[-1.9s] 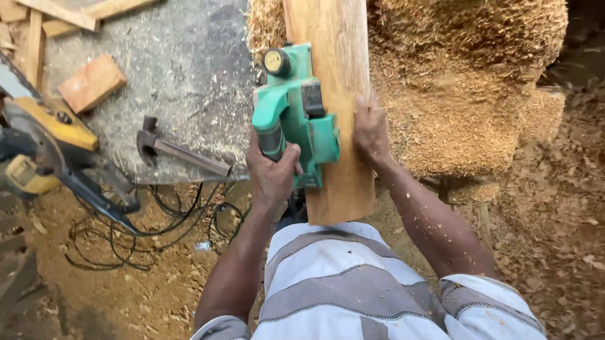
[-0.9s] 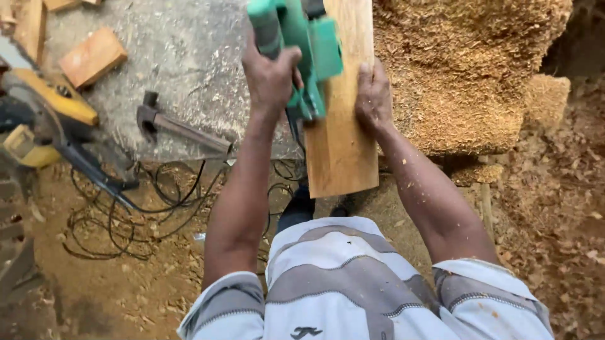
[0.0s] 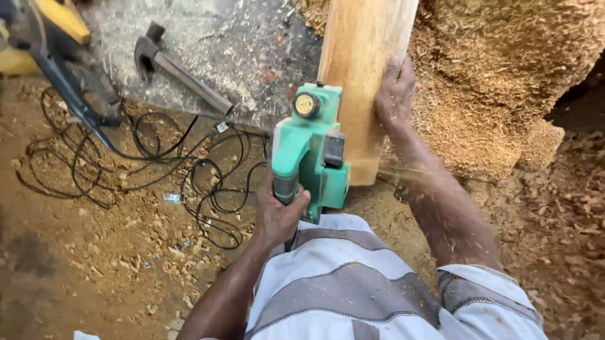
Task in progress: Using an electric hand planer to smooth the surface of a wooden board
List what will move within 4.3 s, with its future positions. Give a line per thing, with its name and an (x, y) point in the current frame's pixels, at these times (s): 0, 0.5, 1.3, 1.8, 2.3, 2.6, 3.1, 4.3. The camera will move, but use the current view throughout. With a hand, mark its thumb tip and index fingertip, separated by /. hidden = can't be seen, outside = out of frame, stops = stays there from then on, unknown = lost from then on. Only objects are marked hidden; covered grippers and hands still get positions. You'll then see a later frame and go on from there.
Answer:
green electric hand planer: (310, 151) (336, 11) outside (310, 165) (312, 151) (328, 62) outside (314, 197)
left hand: (306, 192)/(296, 183) (329, 44)/(320, 30) outside (306, 203)/(298, 193) (309, 190)/(298, 179) (324, 98)/(316, 93) outside (314, 244)/(302, 237)
right hand: (396, 56)/(388, 61) (394, 58)/(395, 52) (399, 55)/(393, 56) (397, 56)/(387, 59) (399, 54)/(389, 63) (398, 53)/(397, 43) (405, 43)/(400, 38) (398, 57)/(389, 68)

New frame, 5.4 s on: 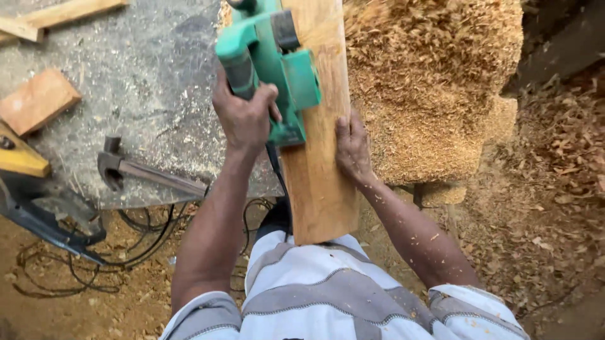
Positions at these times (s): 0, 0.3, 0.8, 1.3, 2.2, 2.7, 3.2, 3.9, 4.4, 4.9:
green electric hand planer: (269, 66) (276, 36) (288, 173) (302, 264) (269, 92) (281, 164) (291, 219) (293, 237) (271, 126) (268, 58)
left hand: (271, 84)/(259, 76) (253, 3)/(254, 19) (290, 178)/(275, 162) (313, 307)/(300, 302) (269, 114)/(259, 104) unknown
right hand: (341, 117)/(339, 103) (344, 121)/(339, 105) (344, 118)/(338, 118) (346, 112)/(342, 112) (344, 115)/(341, 100) (347, 112)/(343, 101) unknown

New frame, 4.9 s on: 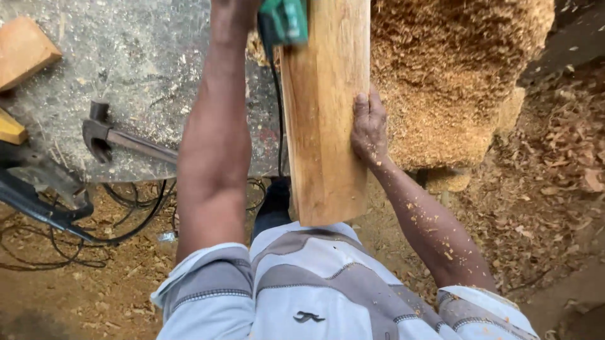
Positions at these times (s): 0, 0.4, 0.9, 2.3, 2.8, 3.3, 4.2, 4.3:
green electric hand planer: (283, 19) (303, 135) (304, 246) (287, 2) (289, 157) (295, 243) (274, 12) outside
left hand: outside/(275, 8) (286, 121)/(279, 123) (309, 293)/(298, 283) outside (290, 184)/(284, 180) (302, 287)/(295, 283) (264, 25)/outside outside
right hand: (362, 91)/(362, 73) (363, 94)/(353, 94) unknown

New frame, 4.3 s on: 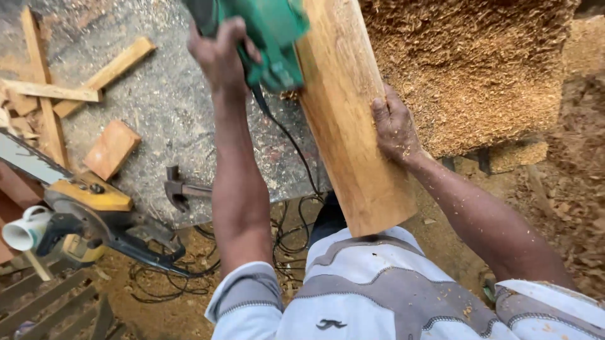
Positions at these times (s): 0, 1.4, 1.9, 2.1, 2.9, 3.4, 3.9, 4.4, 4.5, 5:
green electric hand planer: (260, 28) (318, 201) (270, 46) (268, 67) (348, 267) (299, 159) (272, 67) (323, 220) (339, 251) (332, 236)
left hand: (240, 22)/(231, 20) (325, 232)/(322, 236) (249, 38)/(235, 32) (263, 53)/(251, 47) (361, 307)/(351, 300) (308, 187)/(296, 180) (270, 74)/(263, 70) (330, 242)/(319, 237) (347, 279)/(338, 276) (340, 265)/(333, 263)
right hand: (376, 100)/(369, 84) (385, 169)/(381, 147) (392, 159)/(391, 136) (390, 163)/(389, 139) (391, 169)/(383, 156) (389, 160)/(385, 149) (394, 162)/(394, 138) (387, 164)/(385, 144) (389, 162)/(383, 145) (386, 171)/(377, 152)

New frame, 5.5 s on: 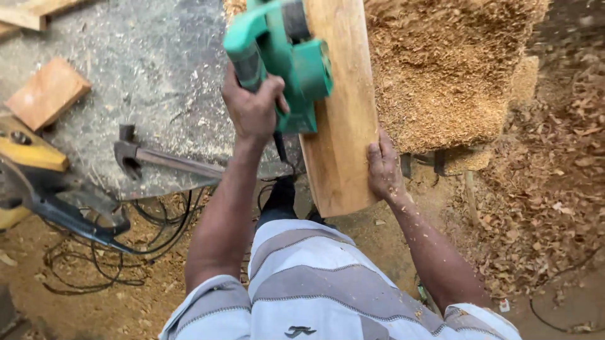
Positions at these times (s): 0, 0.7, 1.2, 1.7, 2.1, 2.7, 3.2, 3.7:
green electric hand planer: (279, 59) (298, 99) (314, 250) (303, 182) (274, 70) (274, 59) (312, 223) (284, 108)
left hand: (280, 79)/(269, 71) (281, 86)/(271, 86) (321, 287)/(313, 283) (306, 224)/(300, 223) (278, 109)/(271, 108) (264, 47)/(253, 47) (321, 260)/(311, 256) (286, 136)/(276, 122)
right hand: (373, 141)/(372, 121) (373, 153)/(366, 138) (372, 152)/(361, 143) (376, 145)/(371, 127) (373, 138)/(373, 117) (372, 145)/(370, 126) stops

